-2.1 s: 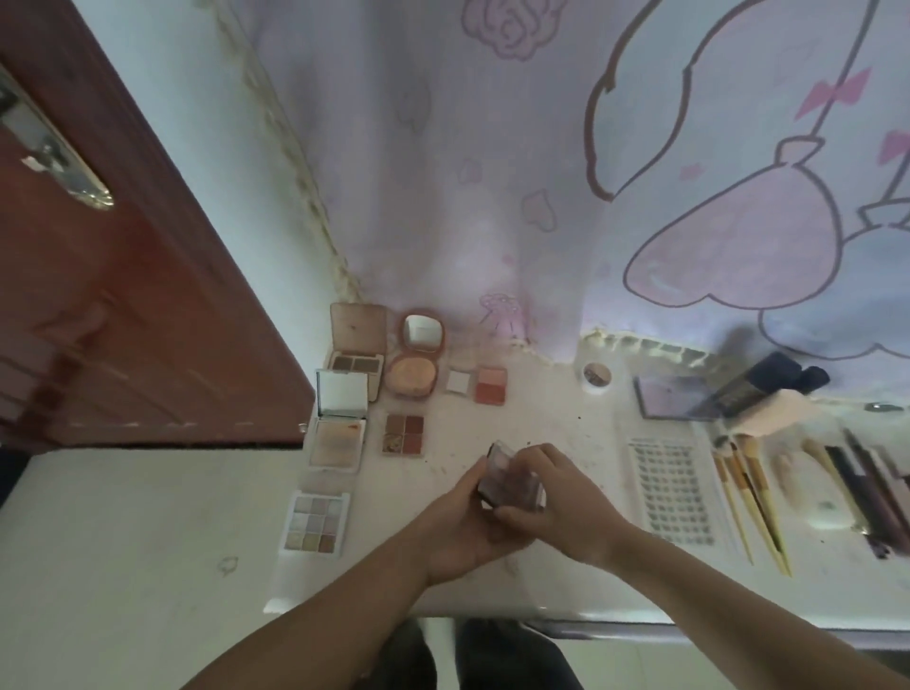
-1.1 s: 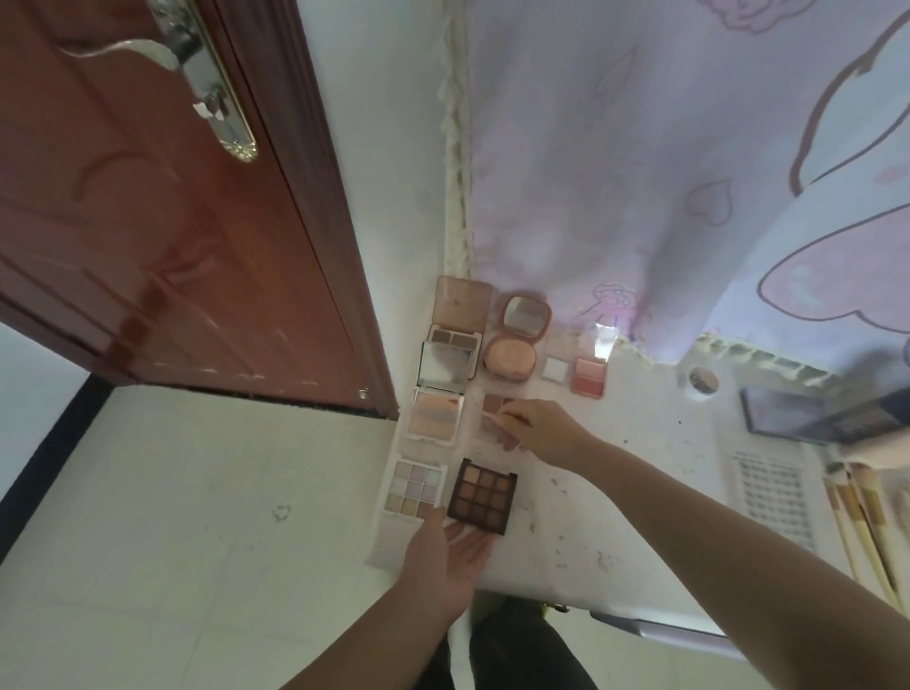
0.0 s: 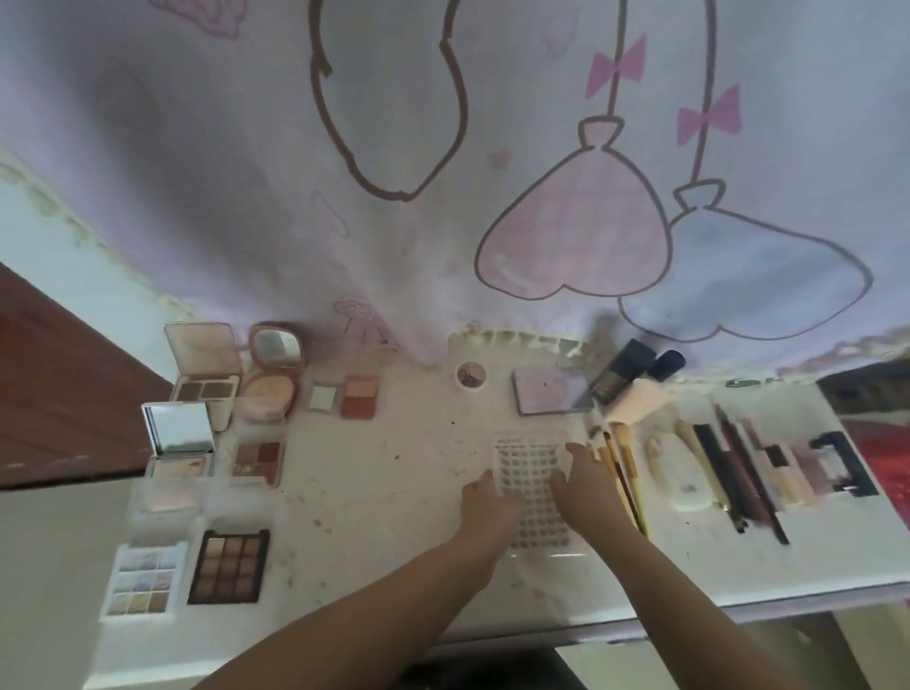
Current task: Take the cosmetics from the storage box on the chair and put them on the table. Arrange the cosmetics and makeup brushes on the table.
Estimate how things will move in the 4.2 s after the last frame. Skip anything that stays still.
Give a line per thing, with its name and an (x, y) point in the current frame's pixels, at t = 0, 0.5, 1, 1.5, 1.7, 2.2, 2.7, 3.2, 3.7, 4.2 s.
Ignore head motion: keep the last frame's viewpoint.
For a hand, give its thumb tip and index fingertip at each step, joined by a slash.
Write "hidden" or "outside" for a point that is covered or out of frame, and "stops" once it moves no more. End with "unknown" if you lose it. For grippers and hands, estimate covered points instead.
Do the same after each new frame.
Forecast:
false eyelash case: (535, 494) (442, 475) (375, 514) (434, 502) (430, 503) (430, 495) stops
small round concealer pot: (471, 377) (471, 377) (471, 377) (471, 377) (471, 377) (471, 377) (452, 379) (413, 424) (379, 424) (415, 398)
round clear lid with lettering: hidden hidden hidden hidden hidden hidden hidden (423, 415) (435, 389) (447, 390)
left hand: (521, 487)/(506, 475) (488, 477)/(435, 436) (367, 512)/(373, 468) (313, 548)/(317, 522) (306, 583)/(304, 549) (382, 480)/(382, 438) (447, 376)/(459, 376) (400, 404)/(432, 414) (367, 409)/(394, 415) (416, 400)/(402, 375)
right hand: (558, 470)/(566, 443) (448, 458)/(434, 453) (388, 473)/(369, 478) (482, 480)/(463, 458) (475, 479)/(458, 466) (480, 397)/(481, 378) (448, 378)/(460, 367) (402, 429)/(401, 402) (427, 400)/(431, 373) (442, 397)/(449, 362)

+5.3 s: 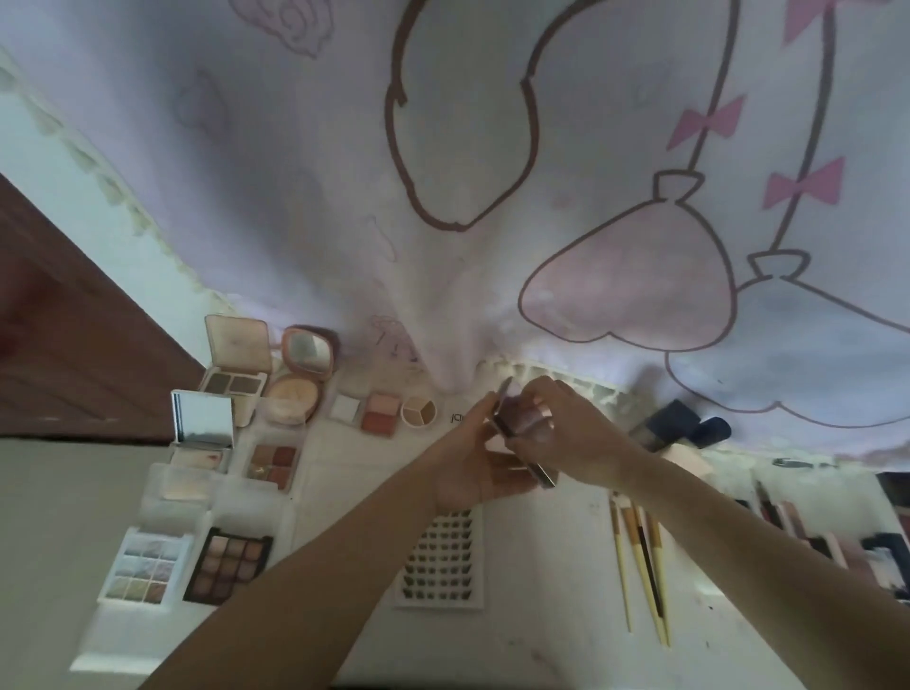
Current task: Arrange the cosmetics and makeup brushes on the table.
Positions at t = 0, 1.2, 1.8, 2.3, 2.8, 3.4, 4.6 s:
rectangular mirrored powder compact: (520, 434) (537, 419) (508, 403) stops
square foundation pump bottle: (650, 434) (650, 434) (649, 436) (648, 438) (608, 403) (465, 448) (570, 396)
square black cap: (675, 420) (675, 420) (675, 420) (675, 410) (633, 376) (628, 396) (598, 405)
left hand: (514, 397)/(532, 428) (510, 429)/(524, 431) (474, 406)/(490, 416) (645, 452)/(640, 431) (632, 421)/(616, 398) (500, 466)/(486, 470) (593, 403)/(571, 385)
right hand: (507, 442)/(512, 402) (542, 357)/(539, 368) (506, 356)/(505, 361) (663, 389)/(664, 376) (616, 364)/(631, 384) (634, 404)/(618, 402) (605, 412)/(618, 390)

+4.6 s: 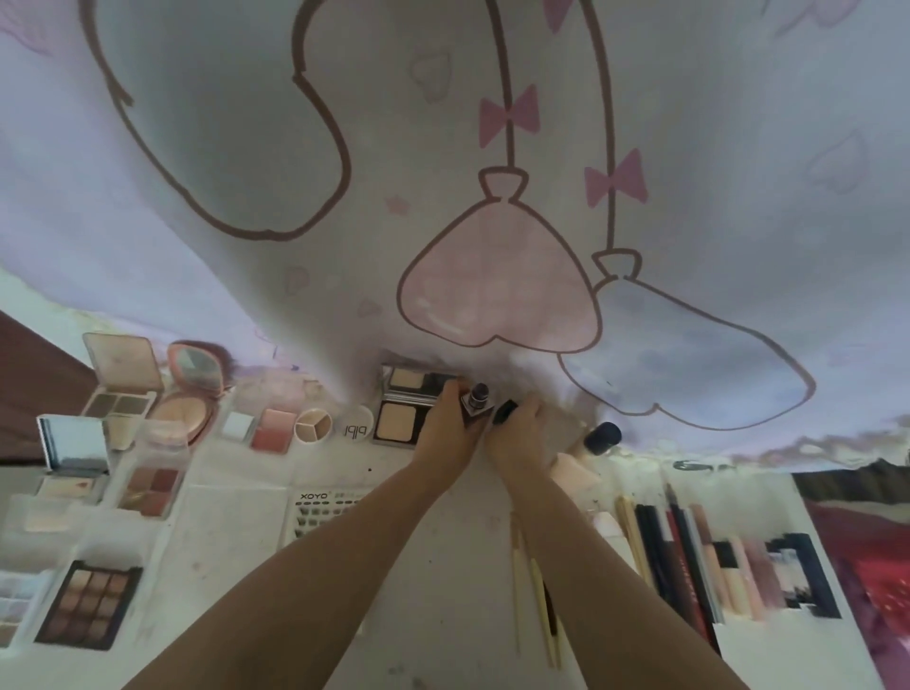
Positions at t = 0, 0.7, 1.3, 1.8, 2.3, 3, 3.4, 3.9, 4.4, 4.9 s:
peach cosmetic tube: (572, 474) (520, 492) (402, 566) (409, 521) (403, 490) (400, 497) stops
small peach cap: hidden hidden (419, 551) (483, 496) (437, 474) stops
rounded beige foundation bottle: (582, 451) (582, 451) (582, 451) (582, 451) (582, 451) (577, 454) (571, 459) (430, 502) (362, 535) (387, 530)
round black cap with applicator: (603, 438) (603, 438) (603, 438) (603, 438) (603, 438) (596, 440) (597, 442) (464, 458) (417, 538) (439, 527)
left hand: (493, 410)/(474, 393) (517, 461)/(557, 497) (414, 585)/(416, 596) (405, 501)/(410, 496) (402, 462)/(375, 441) (571, 476)/(569, 439) (592, 468)/(585, 452) (429, 472)/(455, 519) (369, 579)/(362, 554) (399, 561)/(398, 542)
right hand: (502, 421)/(522, 397) (518, 493)/(503, 478) (404, 538)/(402, 531) (473, 482)/(481, 487) (443, 461)/(446, 460) (602, 409)/(598, 399) (585, 422)/(604, 443) (452, 421)/(455, 462) (410, 516)/(418, 522) (412, 510)/(421, 521)

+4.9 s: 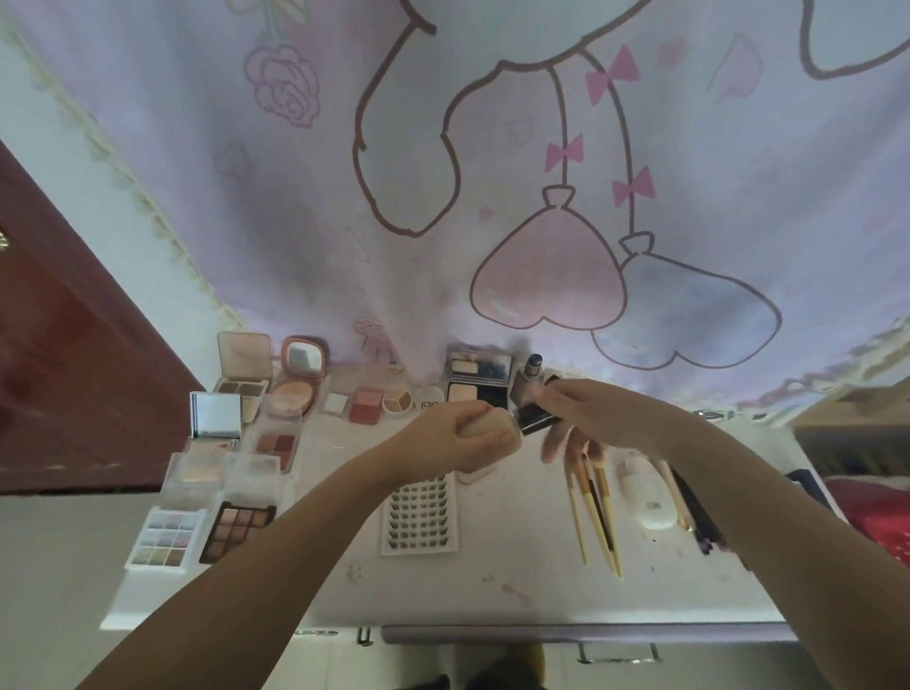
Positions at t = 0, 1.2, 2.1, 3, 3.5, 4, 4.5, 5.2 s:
rounded beige foundation bottle: (491, 435) (513, 426) (509, 420) (529, 410) stops
round black cap with applicator: (536, 415) (607, 371) (620, 390) (555, 414) stops
thin yellow makeup brush: (576, 515) (576, 515) (576, 515) (576, 515) (576, 515) (553, 506) (484, 492) (507, 515)
yellow brush with dark-tipped bristles: (593, 512) (593, 512) (593, 512) (593, 512) (593, 512) (590, 487) (525, 519) (564, 496)
thin black makeup brush: (601, 509) (601, 509) (601, 509) (601, 509) (601, 509) (601, 509) (601, 509) (595, 482)
left hand: (515, 432)/(507, 430) (555, 412)/(530, 414) (529, 422)/(515, 410) (541, 406)/(520, 398) (569, 465)/(563, 472) (551, 495)/(532, 492) (483, 508)/(471, 505) (582, 479)/(568, 475)
right hand: (522, 397)/(521, 416) (600, 369)/(593, 374) (623, 402)/(609, 391) (551, 423)/(551, 411) (613, 470)/(610, 483) (583, 492)/(585, 494) (505, 512)/(517, 524) (615, 509)/(610, 512)

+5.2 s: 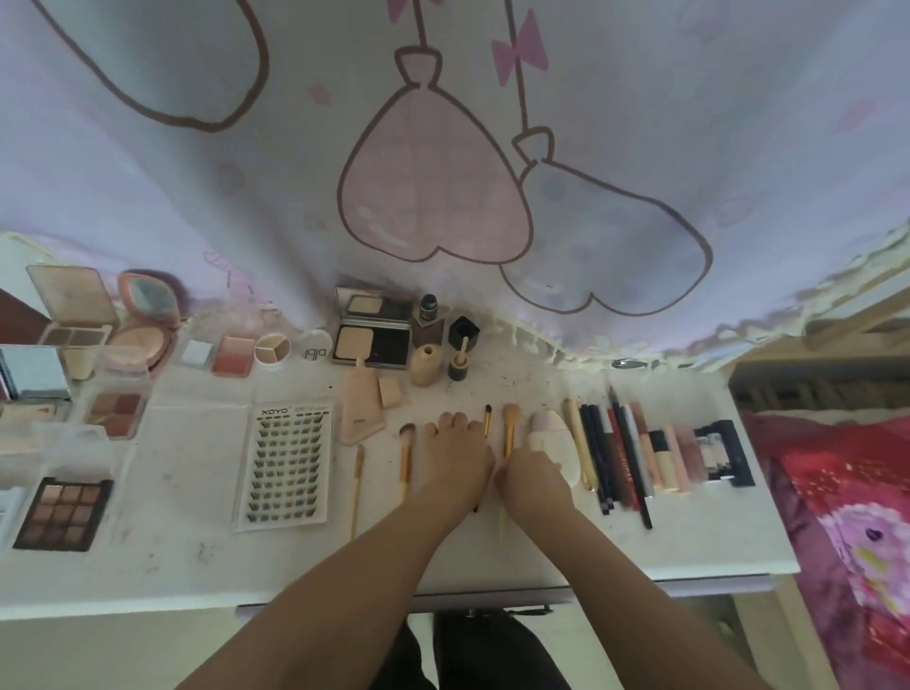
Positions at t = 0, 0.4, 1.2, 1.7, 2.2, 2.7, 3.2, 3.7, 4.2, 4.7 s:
thin black makeup brush: (483, 448) (405, 495) (446, 477) stops
fluffy yellow makeup brush: (506, 462) (436, 482) (481, 458) stops
white oval bottle: (555, 447) (555, 447) (537, 429) (515, 435) (518, 435) (495, 473) (506, 476) (479, 391) (494, 369) (496, 373)
small pale pink bottle cap: hidden hidden hidden hidden (552, 409) (544, 439) (555, 448) (546, 385) (522, 377) (518, 376)
left hand: (482, 437)/(471, 431) (413, 474)/(402, 464) (544, 444)/(520, 429) (539, 442)/(520, 422) (541, 417)/(536, 418) (523, 453)/(534, 485) (517, 445)/(518, 472) (494, 386)/(480, 378) (504, 375)/(483, 364) (575, 430)/(562, 435)
right hand: (515, 469)/(513, 470) (443, 479)/(446, 486) (555, 412)/(559, 410) (526, 395)/(544, 428) (542, 393)/(529, 404) (540, 446)/(528, 431) (549, 442)/(529, 429) (538, 386)/(537, 374) (513, 372)/(519, 376) (570, 394)/(573, 403)

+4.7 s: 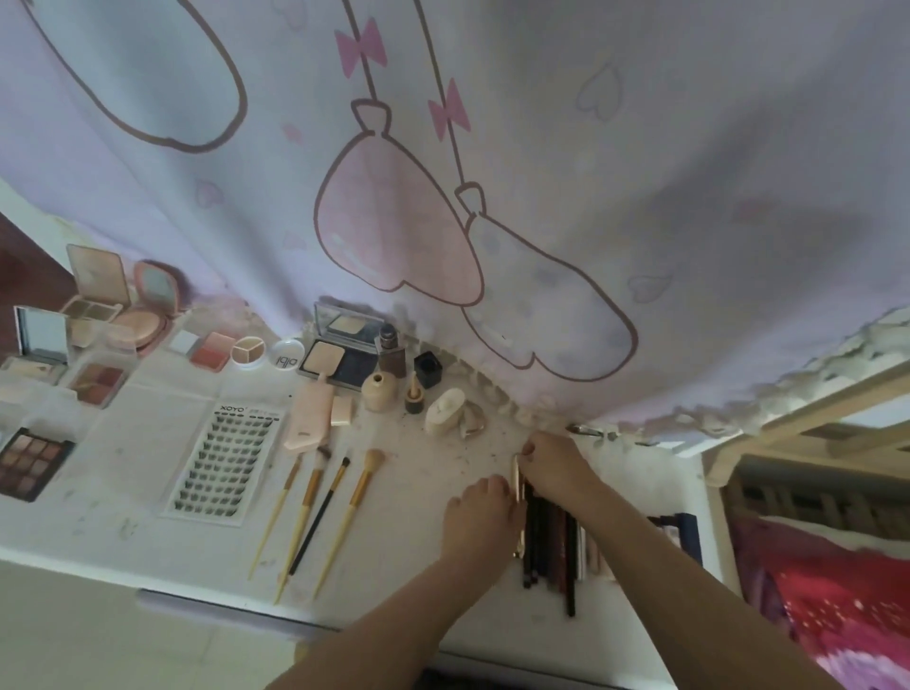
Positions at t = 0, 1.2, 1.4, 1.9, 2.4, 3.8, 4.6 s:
gold mascara tube: (519, 505) (411, 503) (422, 503) (426, 495) (421, 502) (384, 510) (366, 513)
gold-handled mascara wand: hidden hidden hidden hidden hidden (435, 510) (401, 511)
left hand: (514, 490)/(504, 492) (411, 500)/(404, 537) (418, 507)/(413, 532) (425, 493)/(419, 519) (427, 496)/(425, 516) (390, 497)/(368, 502) (503, 511)/(491, 503)
right hand: (520, 451)/(524, 462) (421, 469)/(426, 484) (431, 461)/(443, 516) (445, 484)/(448, 490) (444, 465)/(450, 506) (425, 525)/(436, 536) (539, 481)/(535, 493)

